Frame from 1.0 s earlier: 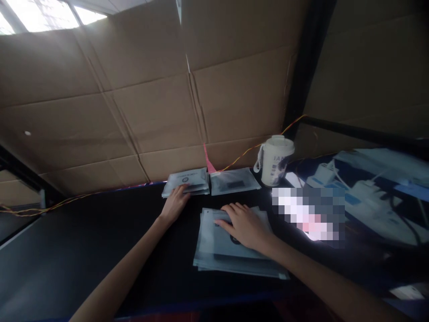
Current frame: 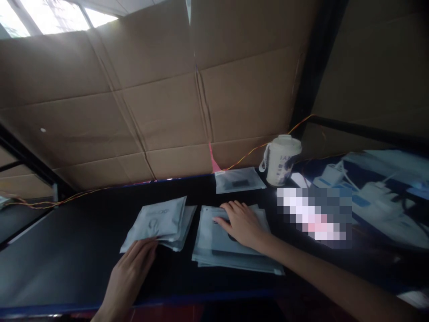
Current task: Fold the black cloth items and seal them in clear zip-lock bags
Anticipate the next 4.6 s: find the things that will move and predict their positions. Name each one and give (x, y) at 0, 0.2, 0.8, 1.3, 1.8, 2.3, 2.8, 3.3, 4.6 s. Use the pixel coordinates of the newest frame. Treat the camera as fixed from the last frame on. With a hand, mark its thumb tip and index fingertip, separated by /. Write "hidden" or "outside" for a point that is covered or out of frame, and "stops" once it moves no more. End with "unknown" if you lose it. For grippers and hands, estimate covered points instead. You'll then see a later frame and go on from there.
stack of frosted zip-lock bags: (160, 225) (126, 222) (166, 223) (166, 226) (166, 233) (166, 225) (165, 224) (161, 224) (150, 233)
frosted zip-lock bag with logo: hidden hidden (164, 214) (166, 218) (181, 208) (189, 195) (220, 211) (222, 221) (222, 221)
left hand: (155, 253)/(159, 242) (113, 256)/(111, 252) (171, 239)/(179, 233) (172, 252)/(180, 246) (197, 252)/(202, 234) (196, 237)/(202, 219) (146, 226)/(143, 211) (146, 202)/(150, 215) (131, 218)/(128, 219)
right hand: (216, 218)/(222, 211) (196, 218)/(204, 211) (193, 184)/(195, 179) (182, 256)/(179, 216) (209, 220)/(199, 214) (212, 203)/(201, 202) (237, 237)/(235, 236) (179, 213)/(183, 217) (158, 219)/(165, 217)

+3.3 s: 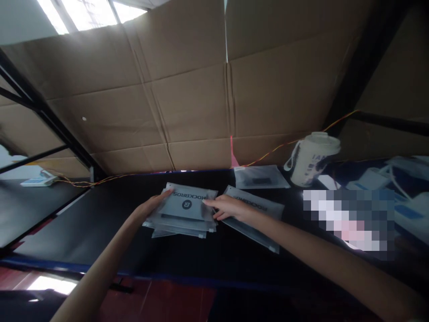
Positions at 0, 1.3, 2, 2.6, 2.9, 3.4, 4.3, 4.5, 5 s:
stack of frosted zip-lock bags: (184, 211) (173, 219) (172, 215) (181, 215) stops
frosted zip-lock bag with logo: (253, 217) (253, 217) (246, 211) (268, 225) (269, 219) (268, 217) (276, 219) (275, 223) (275, 219)
left hand: (172, 190)/(174, 202) (159, 202)/(154, 203) (198, 218)/(199, 206) (270, 251)/(276, 251) (270, 237)/(274, 241) (307, 254)/(311, 249) (238, 233)/(241, 231) (244, 243)/(243, 233) (251, 230)/(256, 230)
right hand: (203, 203)/(206, 207) (184, 206)/(189, 205) (244, 223)/(244, 203) (295, 236)/(277, 224) (323, 261)/(304, 243) (312, 252)/(301, 250) (331, 242)/(321, 241) (333, 259)/(316, 239) (288, 245)/(280, 229)

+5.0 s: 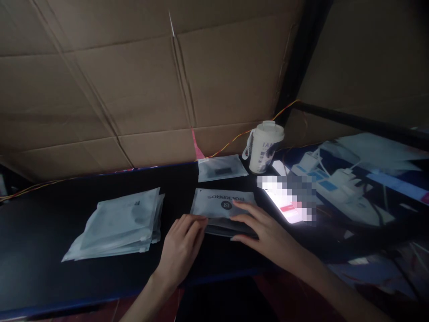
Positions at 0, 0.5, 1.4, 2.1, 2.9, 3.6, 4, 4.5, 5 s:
frosted zip-lock bag with logo: (225, 212) (219, 211) (227, 229) (227, 215) (245, 212) (256, 236) stops
black cloth: hidden (218, 218) (210, 231) (199, 224) (178, 212) (215, 216) (220, 208) (215, 197) (224, 207)
left hand: (202, 227)/(208, 225) (187, 213)/(195, 209) (195, 207)/(205, 206) (206, 213)/(204, 210) (168, 211)/(173, 194) (209, 198)/(202, 185) (238, 233)/(230, 209) (220, 201)/(215, 195) (210, 199)/(211, 197)
right hand: (237, 234)/(231, 220) (245, 209)/(235, 205) (228, 247)/(226, 244) (229, 179)/(223, 185) (238, 184)/(242, 172) (229, 246)/(233, 211) (230, 249)/(234, 212) (241, 225)/(240, 206) (240, 205)/(244, 191)

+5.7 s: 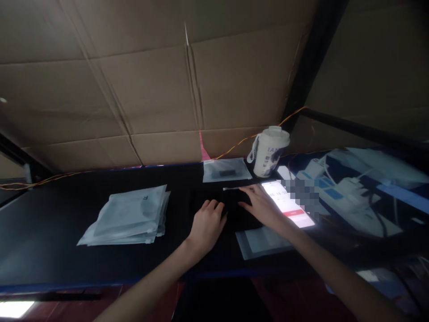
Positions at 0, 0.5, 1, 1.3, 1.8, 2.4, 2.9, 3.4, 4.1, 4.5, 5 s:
black cloth: (221, 207) (206, 209) (201, 209) (206, 207) (202, 204) (209, 223) (205, 224) stops
left hand: (224, 213)/(224, 211) (175, 201)/(172, 207) (158, 207)/(156, 190) (175, 197)/(178, 190) (169, 185)/(167, 184) (187, 228)/(192, 220) (192, 228)/(194, 205) (193, 227)/(194, 206) (191, 223)/(193, 206) (197, 203)/(197, 193) (199, 201)/(199, 187)
right hand: (241, 201)/(240, 189) (238, 202)/(239, 192) (238, 197)/(239, 187) (240, 193)/(240, 187) (249, 178)/(250, 176) (253, 232)/(250, 223) (223, 204)/(229, 189) (223, 205)/(228, 190) (223, 204)/(229, 190) (223, 199)/(226, 190) (222, 198)/(229, 186)

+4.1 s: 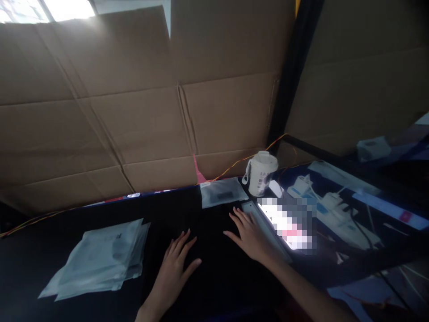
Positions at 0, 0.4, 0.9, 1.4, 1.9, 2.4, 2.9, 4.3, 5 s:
black cloth: (211, 258) (211, 258) (211, 258) (211, 258) (211, 258) (211, 258) (203, 262) (200, 258) (209, 285)
left hand: (197, 258)/(197, 238) (201, 236)/(200, 223) (202, 231)/(200, 215) (209, 277)/(206, 245) (208, 275)/(207, 245) (211, 301)/(208, 257) (158, 285)/(155, 278) (152, 278)/(146, 268) (158, 321)/(174, 310)
right hand: (226, 232)/(229, 214) (226, 227)/(227, 216) (225, 225)/(229, 210) (230, 266)/(231, 235) (230, 273)/(230, 235) (234, 292)/(227, 247) (192, 243)/(190, 227) (168, 226)/(170, 207) (288, 305)/(269, 288)

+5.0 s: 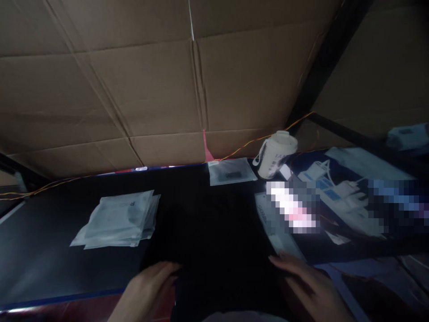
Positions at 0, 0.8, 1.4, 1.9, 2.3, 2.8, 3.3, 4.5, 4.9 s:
black cloth: (214, 250) (217, 216) (214, 215) (212, 215) (211, 214) (228, 208) (230, 208) (234, 214) (234, 214)
left hand: (171, 274)/(185, 267) (211, 222)/(213, 205) (189, 204)/(185, 195) unknown
right hand: (287, 273)/(272, 259) (239, 210)/(238, 196) (247, 217)/(243, 202) (247, 217)/(243, 201) unknown

